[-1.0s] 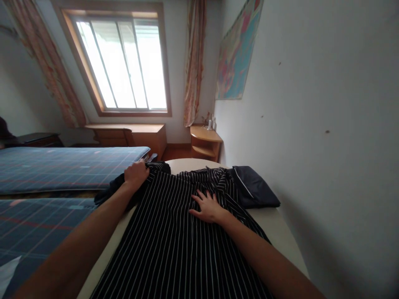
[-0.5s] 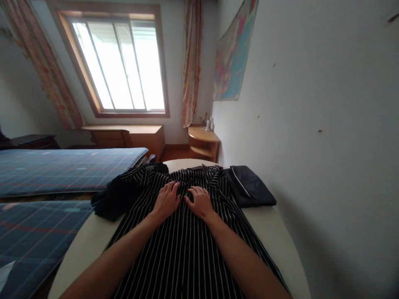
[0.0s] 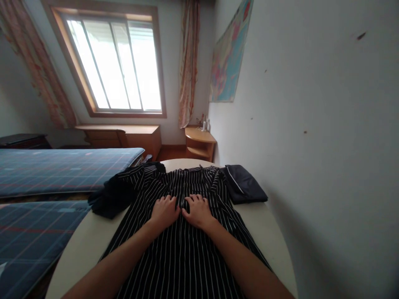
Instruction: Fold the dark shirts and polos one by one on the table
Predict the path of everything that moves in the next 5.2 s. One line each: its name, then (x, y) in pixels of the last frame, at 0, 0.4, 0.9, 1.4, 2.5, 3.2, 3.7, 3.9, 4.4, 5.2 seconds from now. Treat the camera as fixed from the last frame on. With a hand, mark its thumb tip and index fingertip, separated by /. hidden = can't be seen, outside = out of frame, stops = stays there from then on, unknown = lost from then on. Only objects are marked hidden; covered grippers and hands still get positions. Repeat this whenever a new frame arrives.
black polo with white stripes: (183, 232) (182, 225) (182, 222) (181, 224) (181, 222) (179, 223) (183, 231) (183, 232) (182, 231) (182, 228)
left hand: (177, 206)/(175, 204) (181, 199)/(182, 191) (181, 200)/(183, 191) (178, 195)/(177, 180) (179, 194)/(178, 184) (177, 196)/(174, 187) (180, 206)/(180, 195) (180, 201)/(177, 196) (184, 199)/(183, 189) (184, 203)/(186, 193)
right hand: (182, 208)/(186, 199) (190, 176)/(189, 175) (194, 174)/(191, 169) (194, 181)/(195, 180) (188, 167)/(191, 167) (181, 181)/(182, 177) (189, 205)/(190, 197) (198, 194)/(197, 188) (217, 177)/(215, 168) (230, 178)/(231, 178)

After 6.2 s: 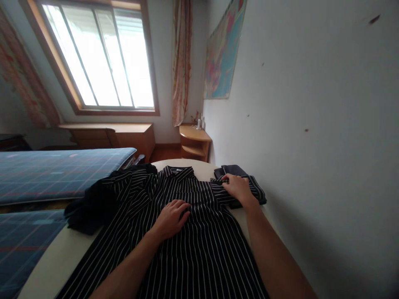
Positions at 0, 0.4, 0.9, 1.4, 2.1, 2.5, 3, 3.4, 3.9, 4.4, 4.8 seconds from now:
left hand: (189, 212)/(192, 207) (187, 209)/(190, 201) (186, 209)/(189, 205) (185, 208)/(188, 202) (186, 208)/(189, 200) (181, 202)/(182, 195) (186, 182)/(186, 176) (185, 184)/(182, 175) (184, 197)/(182, 189) (183, 205)/(183, 196) (177, 200)/(182, 192)
right hand: (226, 183)/(223, 181) (214, 194)/(218, 196) (203, 192)/(203, 189) (204, 198)/(208, 198) (217, 179)/(214, 177) (199, 197)/(200, 193) (198, 199)/(199, 193) (195, 198)/(201, 188) (195, 190)/(209, 190) (199, 188)/(206, 188) (183, 179)/(191, 178)

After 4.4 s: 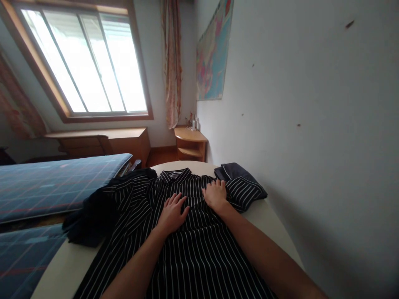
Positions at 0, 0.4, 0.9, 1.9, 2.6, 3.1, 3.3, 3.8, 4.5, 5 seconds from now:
left hand: (188, 207)/(186, 197) (181, 202)/(185, 194) (179, 202)/(178, 192) (180, 200)/(178, 190) unknown
right hand: (202, 188)/(209, 188) (185, 181)/(192, 179) (180, 178)/(182, 176) (214, 200)/(212, 198) (246, 186)/(246, 182) (241, 186)/(243, 181) (204, 231)/(200, 217) (228, 196)/(223, 194) (225, 195)/(221, 194) (218, 198)/(220, 199)

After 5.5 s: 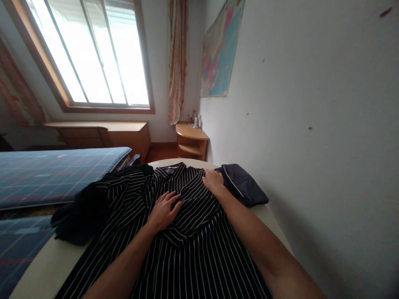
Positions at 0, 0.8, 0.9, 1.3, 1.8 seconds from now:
left hand: (180, 203)/(181, 195) (179, 205)/(180, 192) (177, 204)/(178, 192) (176, 199)/(175, 189) (187, 220)/(188, 203)
right hand: (204, 177)/(206, 174) (207, 172)/(207, 169) (204, 175)/(204, 173) (219, 200)/(222, 200) (220, 205)/(224, 206)

